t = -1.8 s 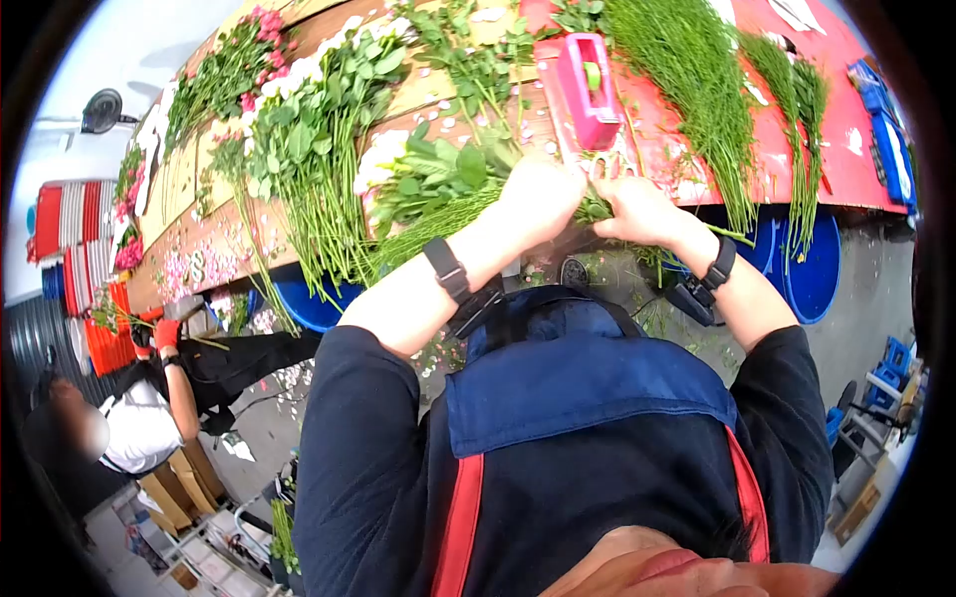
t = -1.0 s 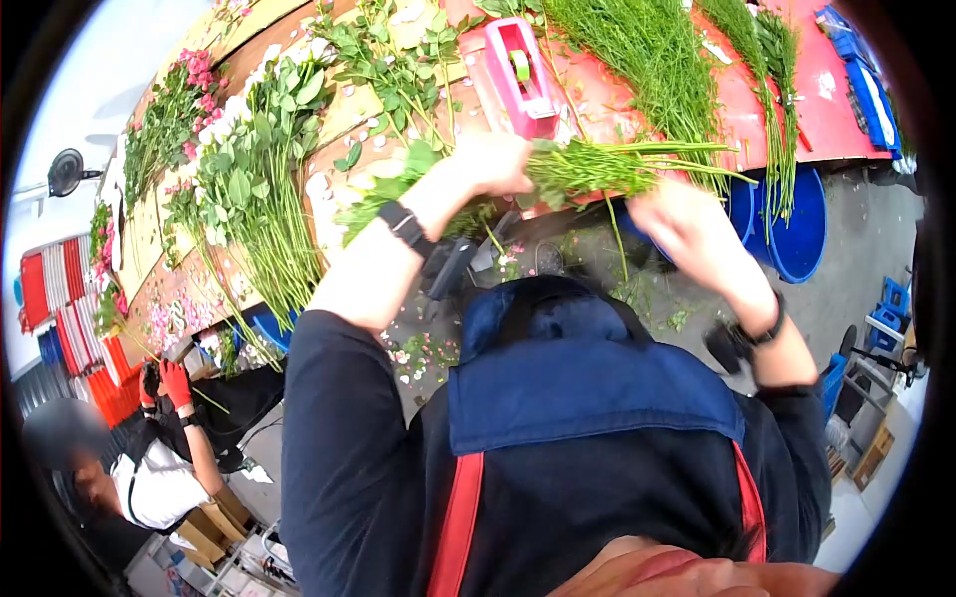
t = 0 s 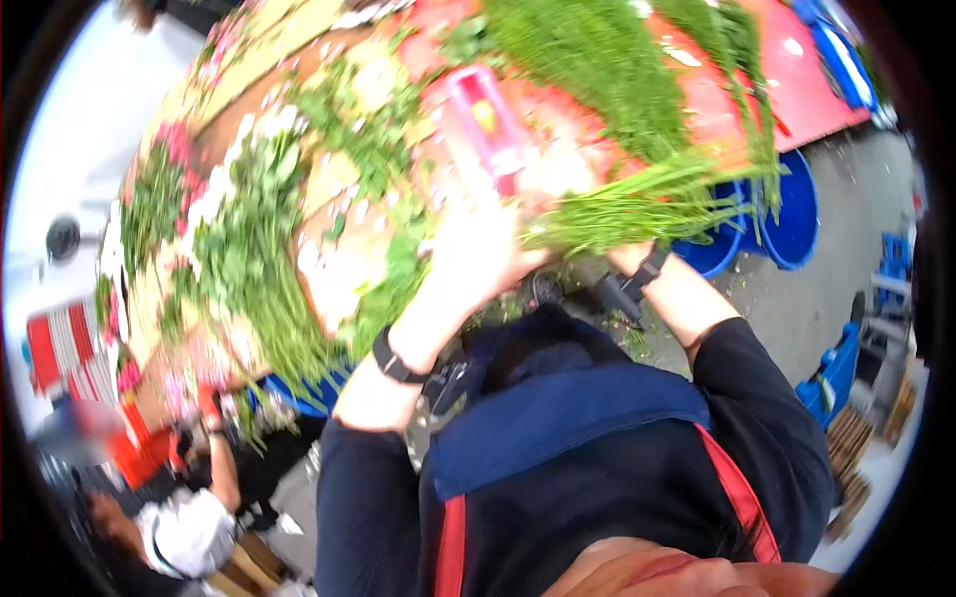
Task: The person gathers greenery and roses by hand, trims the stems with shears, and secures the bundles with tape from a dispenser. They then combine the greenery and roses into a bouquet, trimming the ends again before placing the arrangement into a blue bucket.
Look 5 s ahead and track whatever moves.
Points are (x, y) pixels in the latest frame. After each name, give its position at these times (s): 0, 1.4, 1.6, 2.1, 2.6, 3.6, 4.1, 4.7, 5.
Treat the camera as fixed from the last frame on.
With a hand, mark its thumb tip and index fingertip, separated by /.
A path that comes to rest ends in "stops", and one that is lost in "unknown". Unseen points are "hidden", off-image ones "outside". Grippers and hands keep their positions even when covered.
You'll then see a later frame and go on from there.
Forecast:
bouquet of white roses and greenery: (500, 246) (593, 306) (602, 311) (573, 282) (605, 216) (720, 80) stops
bouquet of feathery greenery and roses: hidden hidden hidden hidden hidden hidden (696, 99) (590, 180) (573, 228)
left hand: (539, 246)/(507, 220) (615, 275)/(608, 337) (618, 287)/(612, 344) (584, 303)/(578, 291) (653, 243)/(655, 200) (602, 196)/(586, 190) (644, 164)/(636, 141) (576, 153)/(579, 145) (580, 176)/(589, 185)
right hand: (540, 204)/(526, 190) (607, 292)/(595, 240) (605, 294)/(589, 252) (602, 292)/(599, 289) (726, 270)/(745, 229) (678, 126)/(680, 119) (735, 72)/(734, 50) (634, 243)/(619, 237) (625, 293)/(612, 280)

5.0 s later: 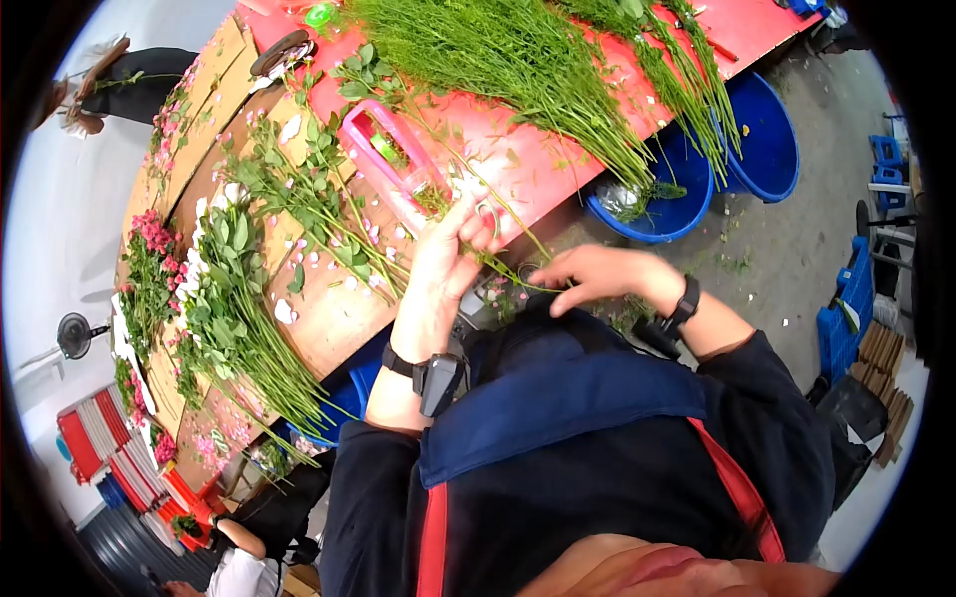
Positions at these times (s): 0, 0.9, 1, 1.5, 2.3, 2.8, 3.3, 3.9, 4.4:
bouquet of feathery greenery and roses: (471, 239) (505, 158) (508, 170) (471, 183) (442, 58) (402, 115) (294, 219) (295, 312) (261, 369)
left hand: (460, 187)/(480, 189) (498, 130)/(515, 133) (507, 139)/(512, 138) (462, 163)/(473, 148) (435, 42)/(441, 40) (385, 90)/(383, 73) (276, 201)/(294, 183) (275, 313)/(293, 289) (256, 378)/(270, 362)
right hand: (552, 287)/(537, 277) (575, 187)/(575, 186) (581, 212)/(581, 208) (644, 185)/(632, 175) (655, 187)/(639, 188) (635, 166)/(622, 161) (515, 227)/(495, 222) (421, 337)/(422, 334) (344, 402)/(346, 402)

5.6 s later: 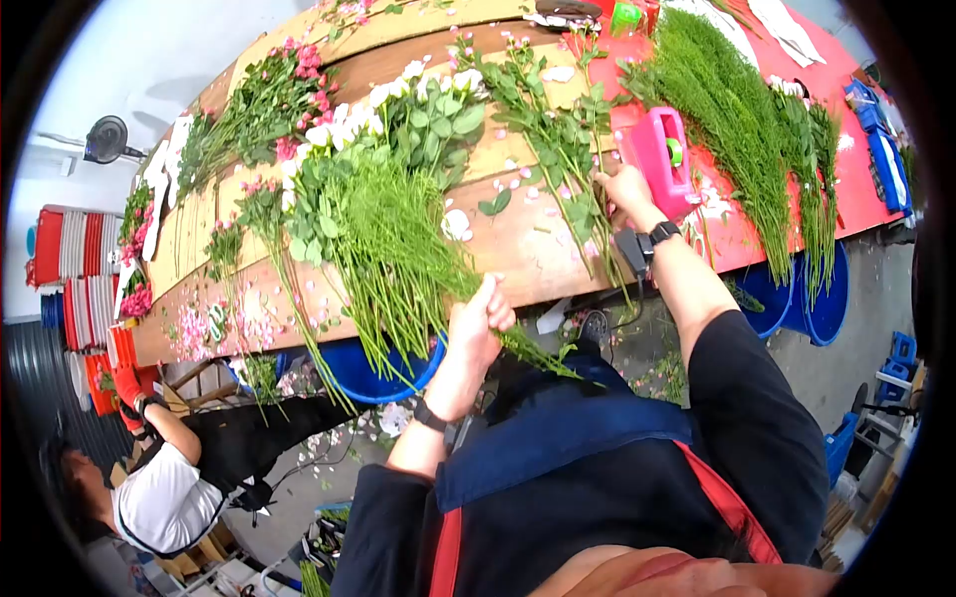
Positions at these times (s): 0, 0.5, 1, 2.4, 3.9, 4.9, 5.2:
bouquet of feathery greenery and roses: (456, 276) (470, 238) (478, 238) (551, 259) (438, 312) (321, 401) (326, 393)
pink spray rose stem: (565, 149) (565, 145) (558, 131) (517, 212) (408, 288) (308, 390) (309, 374)
white rose stem: hidden hidden hidden hidden hidden (341, 245) (331, 213)
left hand: (487, 275)/(501, 278) (498, 237)/(511, 238) (506, 236)/(518, 235) (578, 263)/(596, 274) (470, 313)/(485, 316) (328, 388)/(360, 397) (333, 378)/(362, 383)
right hand: (601, 175)/(613, 178) (598, 210)/(612, 213) (606, 194)/(609, 193) (708, 234)/(714, 236) (565, 370)/(563, 363) (347, 275)/(359, 267) (347, 252)/(358, 246)

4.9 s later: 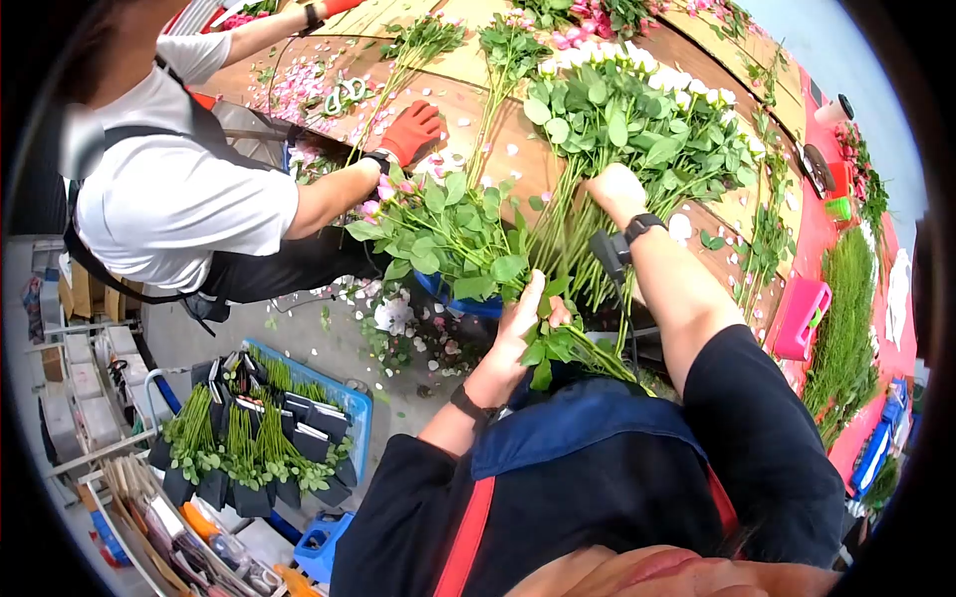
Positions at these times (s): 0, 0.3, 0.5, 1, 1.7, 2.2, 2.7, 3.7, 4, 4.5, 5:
bouquet of feathery greenery and roses: (500, 276) (516, 273) (548, 264) (607, 249) (538, 294) (517, 275) (552, 262) (557, 266) (563, 266) (545, 284) (564, 274)
pink spray rose stem: (456, 246) (474, 234) (510, 222) hidden hidden hidden hidden hidden hidden hidden hidden
white rose stem: (612, 157) (663, 136) (751, 127) (622, 220) (518, 261) (497, 247) hidden hidden hidden hidden hidden
white rose stem: hidden hidden hidden hidden (641, 177) (626, 155) (557, 247) (573, 228) (562, 231) (523, 243) (542, 234)
white rose stem: hidden hidden hidden hidden hidden hidden hidden hidden hidden (657, 178) (730, 212)
left hand: (531, 272)/(556, 307) (552, 268)/(570, 296) (586, 269)/(596, 298) (639, 264)/(647, 275) (550, 281)/(569, 300) (543, 272)/(562, 289) (571, 272)/(596, 270) (593, 295)/(599, 289) (588, 299)/(596, 290) (567, 289)/(582, 288) (590, 279)/(602, 276)
right hand: (594, 183)/(604, 187) (646, 176)/(650, 180) (717, 182)/(711, 173) (659, 332)/(651, 322) (607, 201)/(631, 215) (636, 207)/(642, 194) (622, 342)/(626, 328) (630, 320)/(632, 313) (619, 327)/(620, 312) (636, 213)/(642, 221) (726, 255)/(727, 255)

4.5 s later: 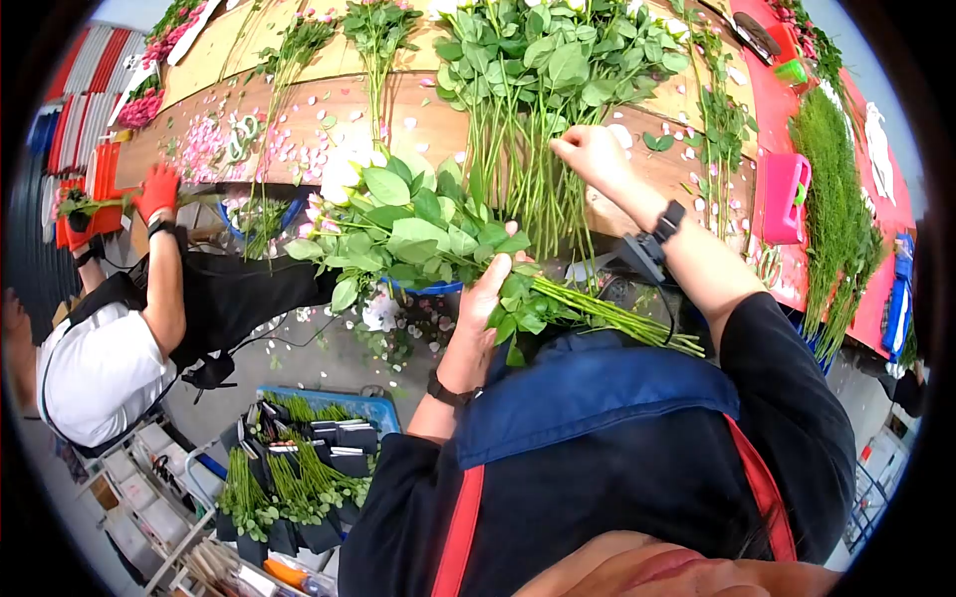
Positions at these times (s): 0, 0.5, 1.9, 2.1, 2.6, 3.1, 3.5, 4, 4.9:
bouquet of feathery greenery and roses: (471, 257) (463, 247) (857, 361) (854, 343) (870, 303) (882, 319) (865, 290) (885, 344) (894, 363)
white rose stem: (433, 224) (446, 208) hidden hidden hidden hidden hidden hidden hidden
white rose stem: (565, 97) (656, 109) hidden hidden hidden hidden hidden hidden hidden
left hand: (495, 255)/(515, 246) (512, 238)/(531, 227) (798, 309)/(809, 293) (782, 306)/(784, 295) (798, 273)/(789, 258) (821, 308)/(815, 285) (799, 250)/(794, 241) (834, 316)/(807, 311) (831, 339)/(847, 325)
right hand: (552, 144)/(564, 149) (665, 161)/(669, 160) (800, 339)/(795, 327) (807, 314)/(800, 293) (816, 290)/(810, 290) (815, 277)/(818, 268) (811, 274)/(805, 282) (811, 326)/(811, 310) (822, 378)/(837, 359)

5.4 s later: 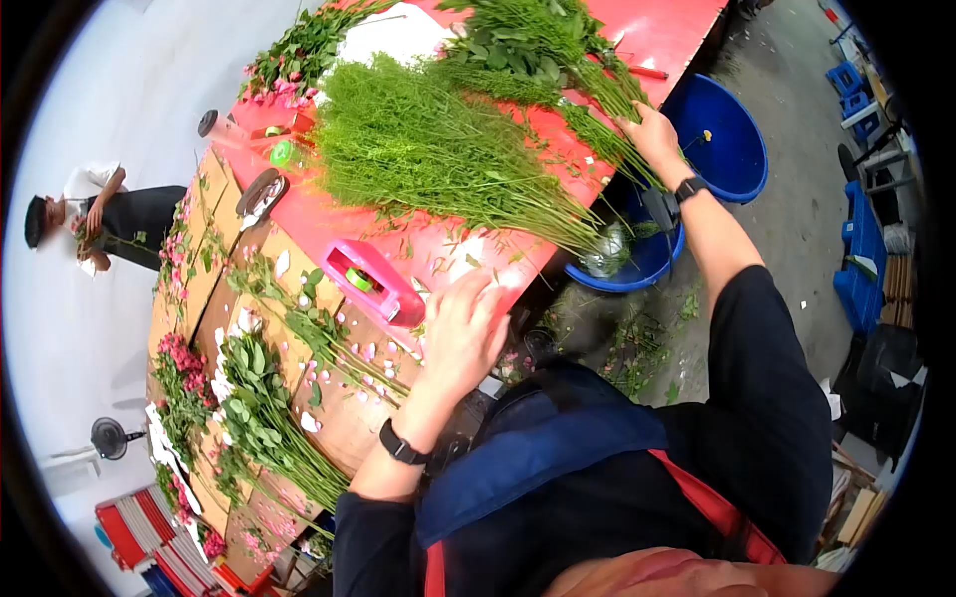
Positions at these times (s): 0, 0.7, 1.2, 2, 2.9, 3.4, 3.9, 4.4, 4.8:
bouquet of feathery greenery and roses: (575, 60) (515, 117) stops
small bunch of feathery greenery: hidden (506, 164) (500, 183) (465, 208) (424, 270) (430, 257) (474, 279) (482, 283) (495, 273)
left hand: (500, 319)/(502, 288) (443, 369)/(438, 364) (483, 269)/(459, 236) (498, 245)/(501, 244) (470, 268)/(470, 272) (455, 272)/(456, 273) (505, 300)/(513, 299) (497, 289)/(502, 287) (513, 291)/(514, 285)
right hand: (619, 117)/(633, 101) (542, 181)/(548, 172) (535, 212)/(539, 217) (525, 233)/(531, 233) (499, 267)/(494, 279) (552, 277)/(528, 290) (513, 329)/(513, 336) (539, 318)/(535, 330) (565, 349)/(573, 348)

